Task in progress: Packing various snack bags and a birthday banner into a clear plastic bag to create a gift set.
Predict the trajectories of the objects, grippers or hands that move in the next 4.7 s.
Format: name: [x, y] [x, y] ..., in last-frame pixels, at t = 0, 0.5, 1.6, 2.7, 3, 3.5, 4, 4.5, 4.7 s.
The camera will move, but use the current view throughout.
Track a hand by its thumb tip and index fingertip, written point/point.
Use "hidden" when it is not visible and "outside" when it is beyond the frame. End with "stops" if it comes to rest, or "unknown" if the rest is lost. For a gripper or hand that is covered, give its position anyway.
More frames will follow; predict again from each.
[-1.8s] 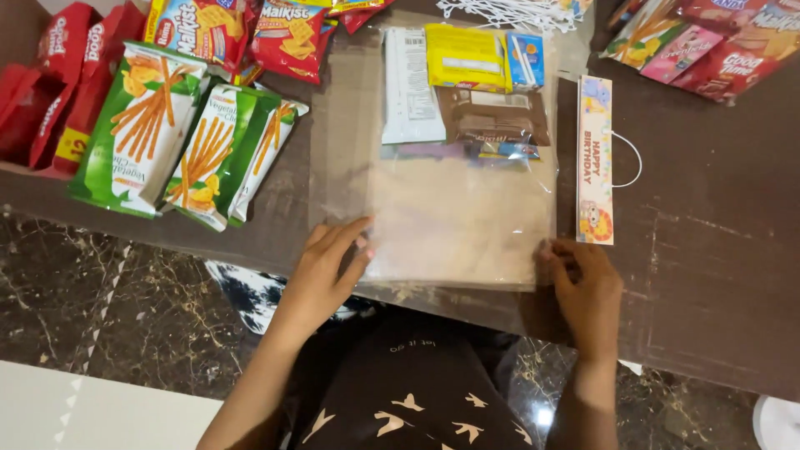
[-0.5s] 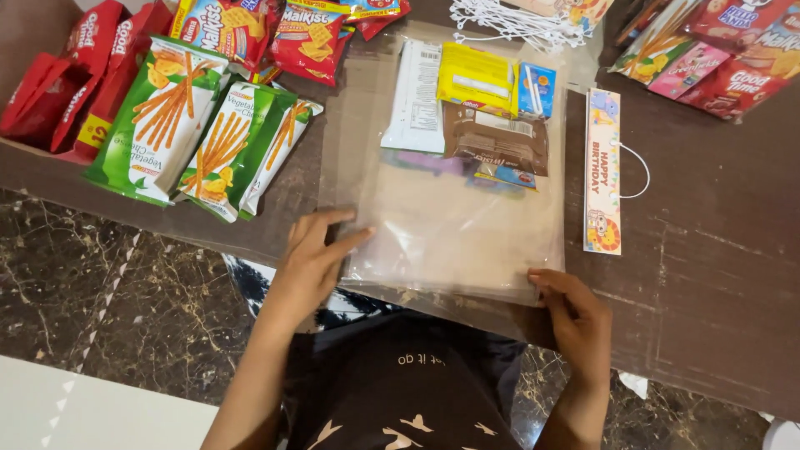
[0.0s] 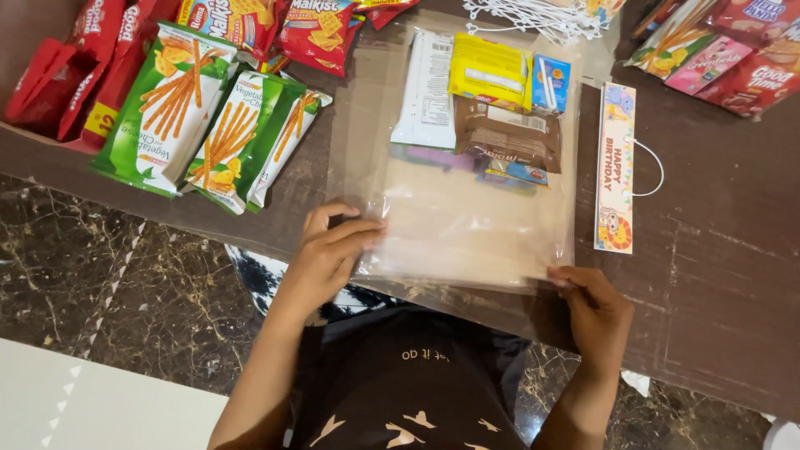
left hand: [365, 242]/[384, 238] [381, 228]/[383, 229] [374, 222]/[377, 214] [466, 271]/[458, 235] [469, 277]/[467, 238] [445, 258]/[439, 216] [451, 145]/[483, 175] [459, 170]/[472, 186] [458, 212]/[475, 205]
right hand: [561, 279]/[556, 272] [569, 263]/[567, 256] [546, 254]/[555, 249] [545, 252]/[551, 243] [546, 254]/[552, 245] [611, 244]/[596, 231] [537, 169]/[503, 202] [502, 202]/[482, 194] [489, 227]/[476, 206]

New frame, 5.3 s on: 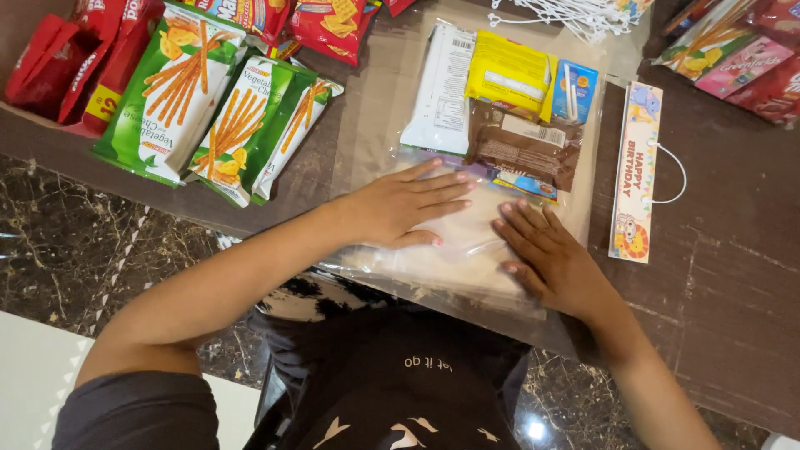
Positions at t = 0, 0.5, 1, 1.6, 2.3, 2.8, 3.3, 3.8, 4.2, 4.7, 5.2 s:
left hand: [442, 244]/[466, 203] [443, 243]/[469, 203] [442, 243]/[470, 202] [444, 238]/[465, 203] [397, 160]/[377, 125] [403, 174]/[390, 146] [394, 178]/[386, 157] [397, 210]/[405, 201] [383, 291]/[394, 210] [389, 280]/[394, 215] [391, 279]/[387, 228]
right hand: [502, 266]/[492, 223] [501, 268]/[492, 223] [561, 227]/[565, 214] [556, 221]/[558, 213] [560, 220]/[568, 213] [559, 218]/[571, 211] [561, 219]/[568, 214] [581, 239]/[559, 225] [573, 292]/[557, 249] [558, 302]/[550, 253] [555, 265]/[552, 252]

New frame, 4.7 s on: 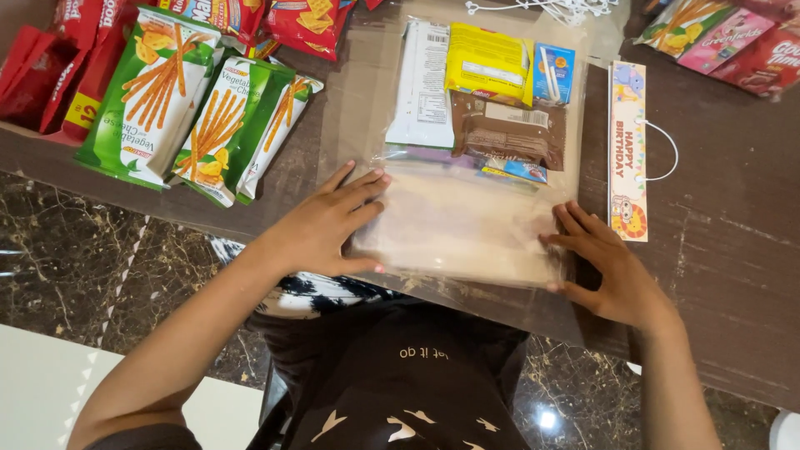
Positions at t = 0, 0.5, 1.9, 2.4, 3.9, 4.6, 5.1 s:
left hand: [381, 272]/[384, 208] [384, 271]/[377, 221] [382, 204]/[361, 214] [383, 203]/[363, 213] [492, 288]/[484, 243] [488, 289]/[482, 242] [456, 264]/[430, 216]
right hand: [552, 286]/[542, 237] [547, 249]/[544, 237] [535, 249]/[547, 243] [537, 250]/[543, 238] [538, 264]/[524, 241] [544, 292]/[489, 247] [549, 294]/[490, 248]

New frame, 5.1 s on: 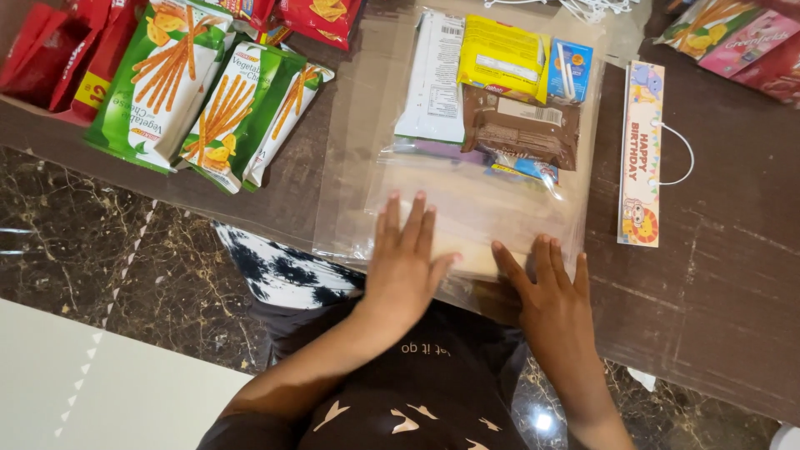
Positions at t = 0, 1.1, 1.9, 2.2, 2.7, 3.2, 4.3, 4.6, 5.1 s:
left hand: [462, 261]/[438, 212] [445, 256]/[430, 205] [463, 301]/[473, 227] [459, 299]/[475, 226] [472, 303]/[461, 228] [453, 282]/[425, 220] [396, 241]/[373, 212] stops
right hand: [555, 295]/[497, 246] [555, 304]/[499, 247] [502, 276]/[481, 244] [502, 275]/[473, 239] [497, 276]/[477, 242] [530, 283]/[507, 246] [570, 307]/[548, 259] [575, 308]/[551, 260] [577, 302]/[557, 261]

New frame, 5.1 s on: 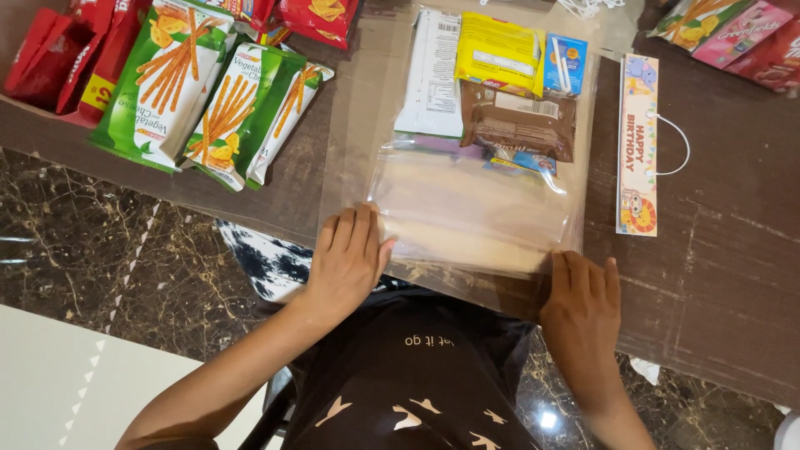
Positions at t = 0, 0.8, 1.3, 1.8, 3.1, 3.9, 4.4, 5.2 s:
clear plastic bag filled with snacks: [484, 116] [487, 115] [488, 109] [488, 105] stops
left hand: [396, 238]/[372, 206] [381, 214]/[383, 193] [379, 199]/[386, 180] [383, 180]/[385, 172] [385, 163]/[381, 151] [388, 163]/[384, 157] [467, 200]/[471, 195] [477, 190]/[467, 198]
right hand: [578, 294]/[557, 254] [538, 254]/[555, 229] [558, 239]/[552, 219] [566, 214]/[563, 205] [580, 202]/[577, 196] stops

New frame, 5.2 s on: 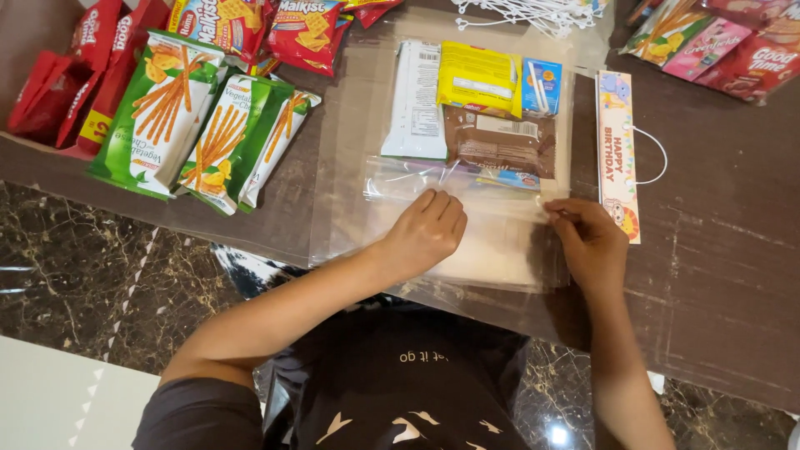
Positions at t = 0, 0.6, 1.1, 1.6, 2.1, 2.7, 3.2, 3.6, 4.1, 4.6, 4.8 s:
clear plastic bag filled with snacks: [469, 124] [471, 123] [471, 123] [473, 124] [473, 124] [475, 124] [476, 122] [477, 121] [514, 67] outside outside
left hand: [460, 207]/[452, 215] [462, 210]/[455, 215] [461, 209]/[453, 216] [462, 212]/[453, 218] [462, 212]/[454, 216] [400, 195]/[398, 196] [388, 193]/[388, 193] [392, 180]/[388, 181] [405, 16]/outside outside outside
right hand: [556, 217]/[554, 206] [471, 213]/[467, 212] [499, 219]/[505, 219] [532, 226]/[535, 224] [542, 230]/[542, 225] [552, 235]/[544, 228] [567, 234]/[559, 218] [568, 211]/[565, 204] [678, 73]/[671, 76] outside outside

